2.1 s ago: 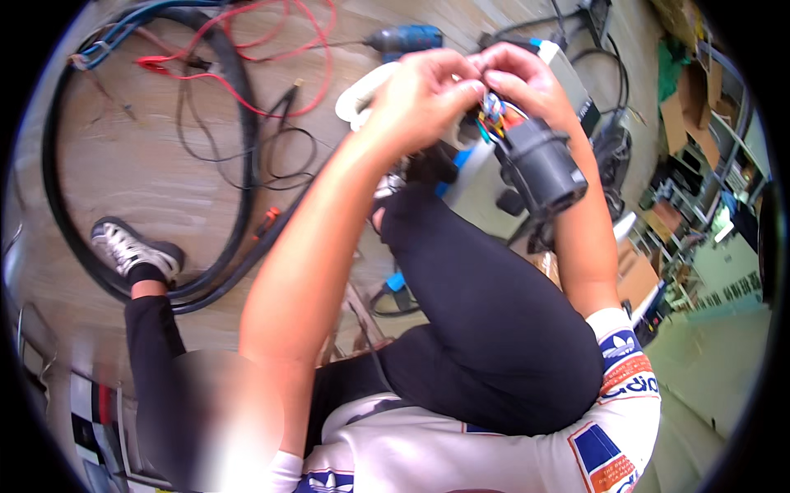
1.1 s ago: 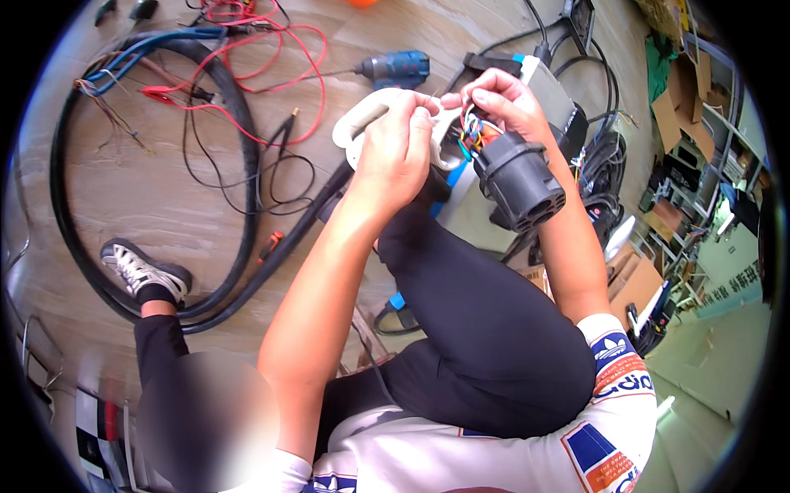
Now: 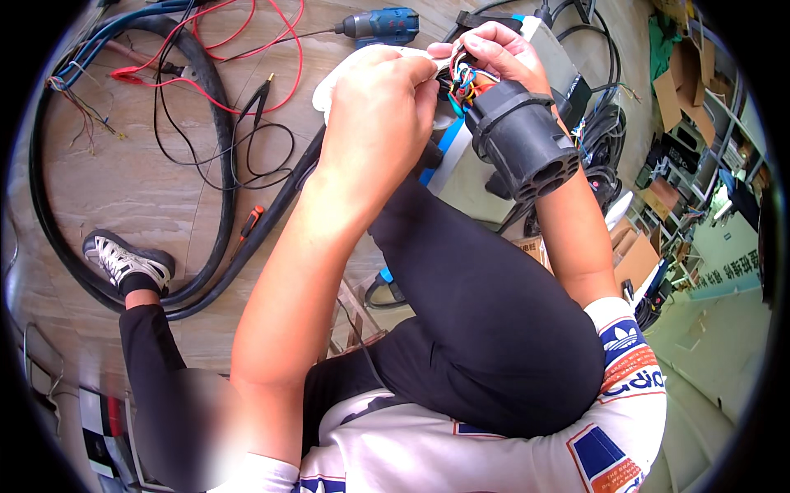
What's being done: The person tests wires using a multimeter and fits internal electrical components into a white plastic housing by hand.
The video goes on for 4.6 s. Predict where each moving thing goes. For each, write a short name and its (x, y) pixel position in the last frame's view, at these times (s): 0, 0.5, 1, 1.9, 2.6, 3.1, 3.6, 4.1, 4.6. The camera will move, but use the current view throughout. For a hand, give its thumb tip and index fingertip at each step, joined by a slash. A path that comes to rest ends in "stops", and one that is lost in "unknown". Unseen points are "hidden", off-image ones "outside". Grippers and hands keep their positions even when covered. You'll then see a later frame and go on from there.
white plastic charging gun housing: (405, 57) (370, 59) (360, 70) (375, 65) (365, 62) (357, 66) (340, 79) (359, 66) (351, 73)
left hand: (433, 81)/(433, 65) (433, 85)/(431, 65) (440, 89)/(437, 77) (433, 98)/(440, 76) (437, 90)/(445, 61) (440, 81)/(445, 57) (444, 74)/(441, 56) (427, 94)/(420, 89) (439, 85)/(430, 78)

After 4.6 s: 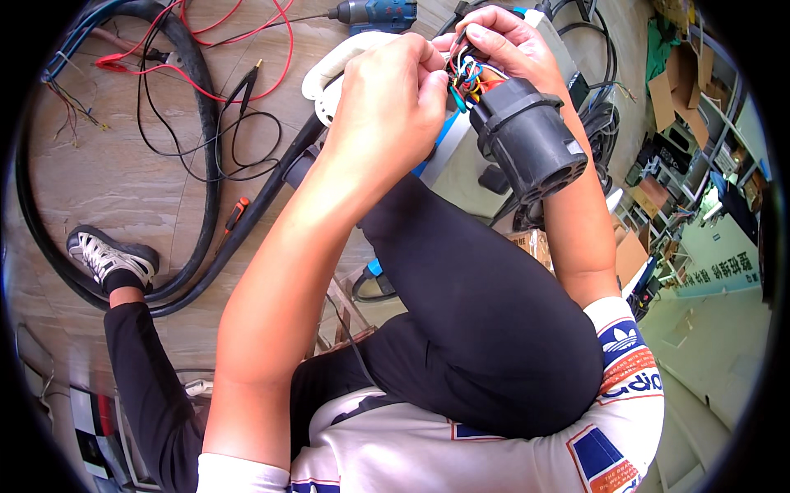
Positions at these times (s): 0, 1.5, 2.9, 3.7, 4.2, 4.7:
white plastic charging gun housing: (346, 59) (425, 55) (339, 58) (369, 75) (376, 74) (381, 63)
black alligator clip test lead: (248, 80) (248, 80) (248, 80) (258, 83) (264, 84) (386, 90)
left hand: (440, 74)/(429, 66) (427, 71)/(419, 68) (429, 67)/(419, 60) (282, 81)/(258, 64) (258, 99)/(252, 86) (384, 117)/(374, 85)
right hand: (474, 26)/(465, 30) (480, 26)/(467, 33) (465, 51)/(451, 40) (464, 60)/(466, 60) (456, 50)/(454, 54) (458, 48)/(449, 50)

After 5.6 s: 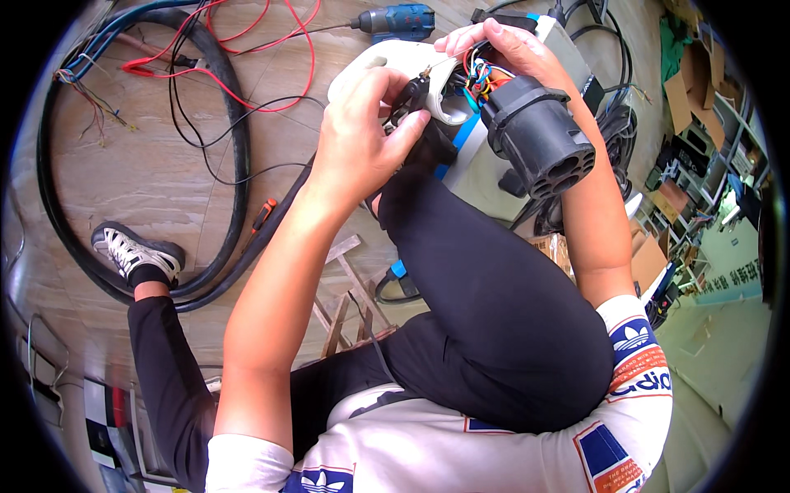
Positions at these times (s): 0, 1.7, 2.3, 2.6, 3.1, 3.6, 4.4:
white plastic charging gun housing: (405, 62) (390, 78) (391, 78) (392, 78) (388, 79) (386, 80) (398, 77)
black plug head with colored wires: (538, 136) (552, 131) (555, 135) (556, 134) (554, 134) (544, 140) (529, 149)
red alligator clip test lead: (136, 67) (157, 63) (113, 163) (109, 159) (109, 154) (109, 163) (109, 163)
left hand: (420, 115)/(404, 86) (180, 56)/(176, 71) (125, 171)/(117, 176) (111, 176)/(113, 174) (111, 171)/(110, 170) (161, 143)/(141, 136) outside
right hand: (485, 22)/(461, 55) (504, 66)/(492, 62) (505, 68)/(492, 63) (507, 66)/(493, 63) (503, 67)/(490, 62) (497, 76)/(474, 63) (484, 85)/(450, 62)

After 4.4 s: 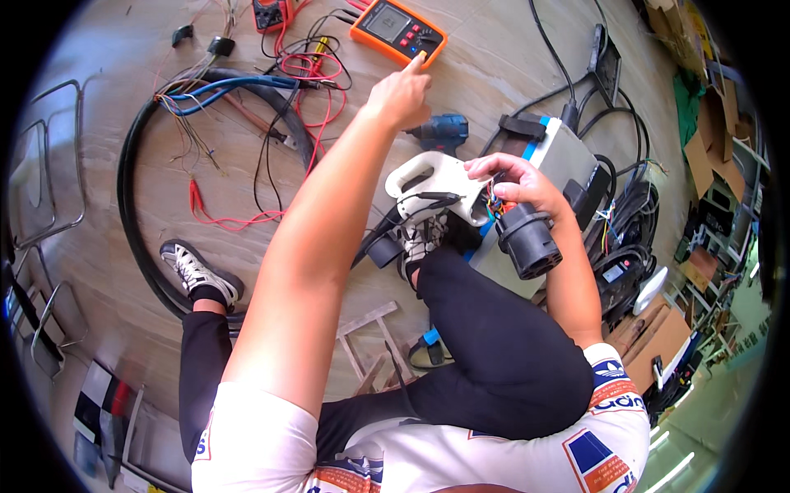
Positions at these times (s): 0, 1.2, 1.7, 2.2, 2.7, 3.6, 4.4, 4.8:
left hand: (414, 106)/(419, 90) (364, 228)/(354, 181) (368, 231)/(356, 181) (364, 230)/(356, 182) (361, 229)/(356, 182) (355, 222)/(356, 182) stops

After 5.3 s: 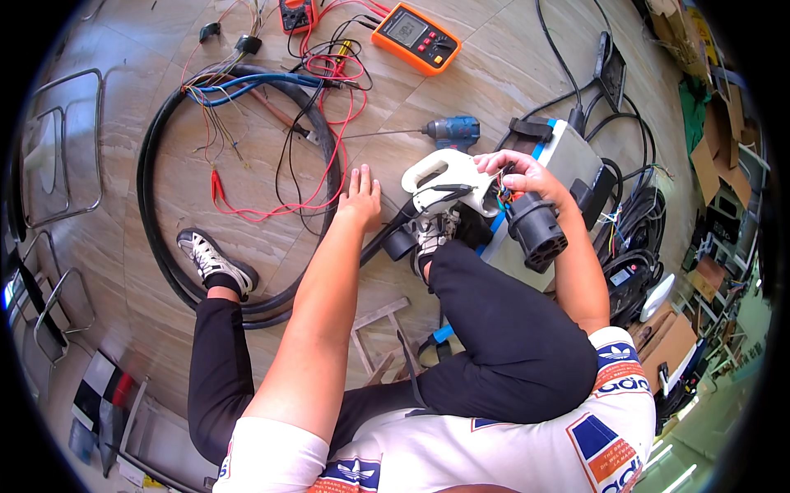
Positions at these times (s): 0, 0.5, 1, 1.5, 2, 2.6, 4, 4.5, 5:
white plastic charging gun housing: (451, 181) (450, 181) (451, 182) (452, 178) (456, 170) (456, 173) (451, 162) (455, 175) (446, 181)
black alligator clip test lead: (452, 191) (452, 191) (452, 191) (452, 191) (458, 190) (460, 191) (369, 168) stops
right hand: (506, 186)/(492, 173) (506, 185)/(492, 174) (505, 186)/(492, 174) (508, 183)/(492, 167) (508, 177)/(494, 168) (508, 168)/(490, 166) (505, 162)/(488, 163) stops

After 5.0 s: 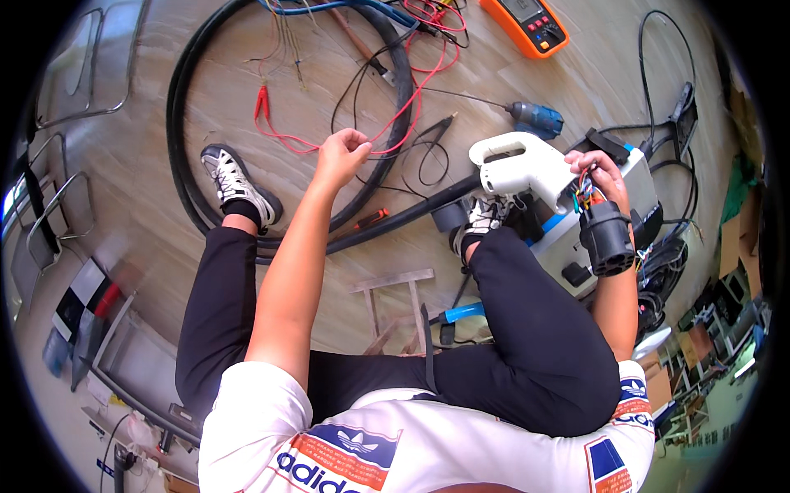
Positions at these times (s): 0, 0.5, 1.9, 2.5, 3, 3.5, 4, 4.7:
red alligator clip test lead: (262, 102) (262, 102) (270, 100) hidden hidden hidden (261, 133) (261, 133)
left hand: (370, 146)/(366, 145) (461, 132)/(457, 127) (272, 114)/(263, 102) (281, 102)/(265, 93) (277, 64)/(275, 66) outside outside outside
right hand: (595, 170)/(584, 167) (599, 169)/(576, 163) (586, 158)/(570, 156) (583, 159)/(569, 158) (584, 161)/(569, 162) stops

